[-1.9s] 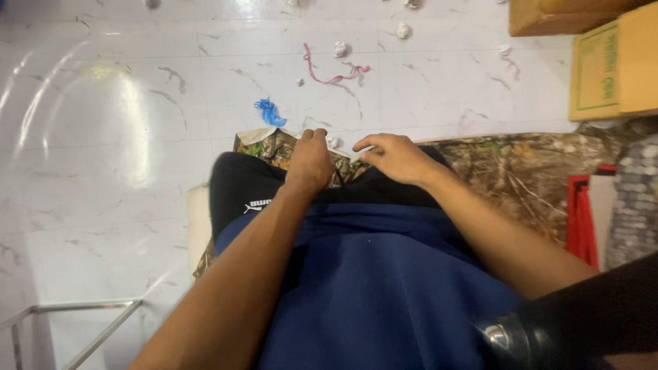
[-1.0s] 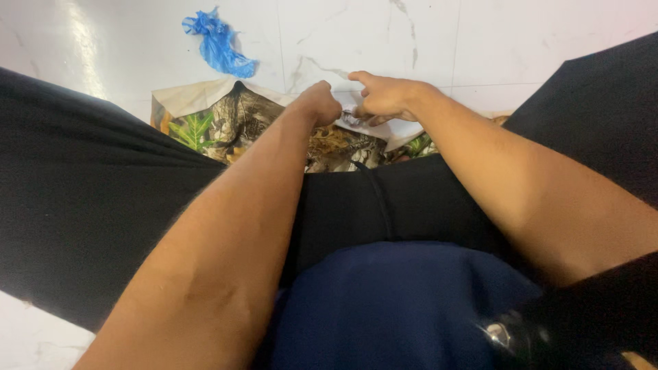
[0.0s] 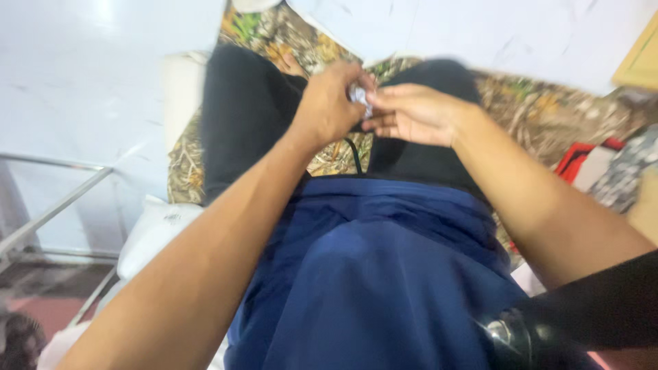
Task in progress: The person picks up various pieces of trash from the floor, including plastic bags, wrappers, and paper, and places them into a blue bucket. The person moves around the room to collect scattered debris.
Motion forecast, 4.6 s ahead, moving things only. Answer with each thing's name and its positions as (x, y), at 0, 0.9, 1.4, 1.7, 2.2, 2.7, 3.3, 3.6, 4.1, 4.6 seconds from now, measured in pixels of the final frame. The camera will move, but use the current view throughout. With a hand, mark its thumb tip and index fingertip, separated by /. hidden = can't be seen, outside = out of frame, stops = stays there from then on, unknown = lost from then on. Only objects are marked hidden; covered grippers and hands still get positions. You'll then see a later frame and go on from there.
crumpled white paper ball: (360, 98) outside hidden outside outside outside outside outside stops

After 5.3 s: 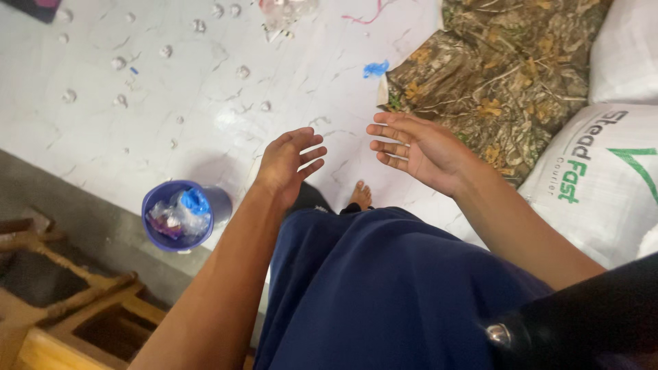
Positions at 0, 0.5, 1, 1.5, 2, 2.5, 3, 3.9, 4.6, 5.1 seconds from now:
small blue plastic scrap: (375, 69) (375, 69) (375, 69) (375, 69) (375, 69) (378, 72) (381, 71) outside (378, 43) (259, 207)
left hand: (307, 136)/(311, 132) (359, 70)/(359, 75) (386, 2)/(382, 8) outside/(391, 2) (374, 59)/(375, 61) (368, 74)/(366, 77) (380, 69)/(376, 67) outside (388, 56)/(378, 55) (269, 212)/(260, 211)
right hand: (390, 119)/(377, 120) (449, 59)/(433, 63) outside outside/(417, 2) (396, 67)/(392, 66) (382, 77)/(384, 65) (387, 68)/(384, 71) outside (389, 36)/(376, 33) (263, 195)/(255, 197)

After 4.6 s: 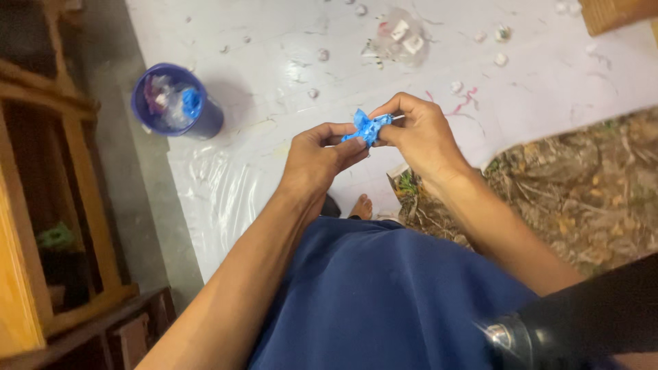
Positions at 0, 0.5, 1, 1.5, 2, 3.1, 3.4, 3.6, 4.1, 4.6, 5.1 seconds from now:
small blue plastic scrap: (367, 126) (35, 181) outside outside outside hidden hidden hidden hidden hidden hidden
left hand: (361, 141)/(360, 134) (183, 155)/(182, 149) (84, 163)/(78, 142) (45, 125)/(43, 110) (74, 81)/(66, 72) (80, 65)/(94, 56) (147, 52)/(161, 42) (207, 47)/(222, 42) (365, 73)/(374, 75) (558, 34)/(560, 38) outside
right hand: (376, 130)/(371, 120) (184, 140)/(183, 136) (84, 138)/(89, 134) (62, 103)/(61, 103) (87, 54)/(95, 63) (93, 49)/(104, 55) (189, 97)/(195, 99) (265, 115)/(265, 115) (408, 152)/(404, 148) (584, 93)/(569, 94) outside

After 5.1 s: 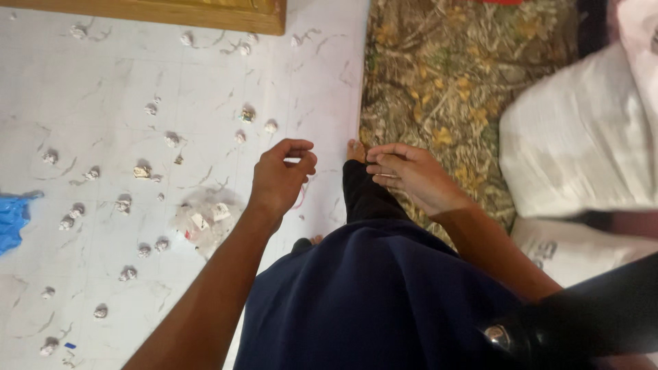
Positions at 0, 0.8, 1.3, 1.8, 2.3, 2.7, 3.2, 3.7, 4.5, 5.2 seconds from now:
crumpled white paper ball: (296, 40) (296, 40) (296, 40) (296, 40) (296, 40) (302, 36) (312, 30) outside outside (314, 86)
left hand: (312, 159)/(312, 149) outside outside (299, 11)/(298, 13) (300, 54)/(291, 42) (299, 63)/(296, 57) (314, 24)/(309, 25) outside outside (354, 16)/(329, 36)
right hand: (381, 156)/(369, 156) outside outside outside (317, 22)/(314, 24) (313, 29)/(310, 30) (314, 12)/(315, 20) outside outside (308, 18)/(339, 42)

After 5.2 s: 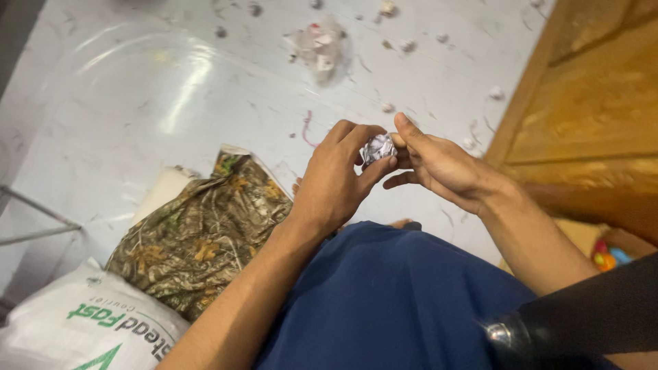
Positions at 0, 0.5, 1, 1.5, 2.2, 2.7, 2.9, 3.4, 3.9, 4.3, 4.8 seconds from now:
crumpled white paper ball: (377, 150) (227, 95) (126, 19) outside outside outside outside stops
left hand: (392, 161)/(383, 133) (133, 95)/(102, 74) outside outside outside outside outside outside outside outside (217, 39)/(233, 30)
right hand: (404, 111)/(381, 150) (122, 91)/(133, 91) outside outside outside outside outside outside outside (201, 15)/(204, 11) (215, 40)/(222, 36)

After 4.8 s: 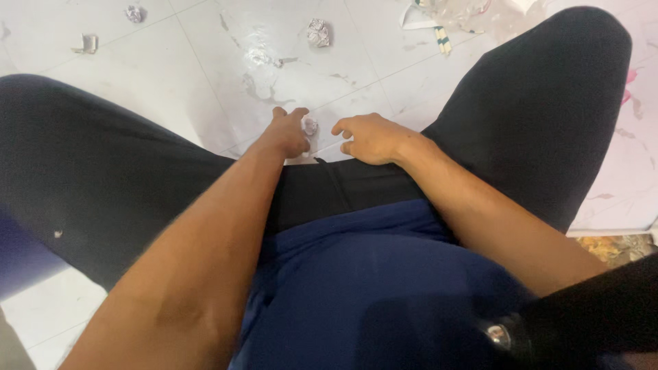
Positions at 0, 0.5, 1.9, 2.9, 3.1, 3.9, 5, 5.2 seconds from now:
crumpled white paper ball: (309, 125) (323, 147) hidden hidden hidden hidden hidden hidden
left hand: (304, 148)/(304, 111) (318, 158)/(321, 143) unknown

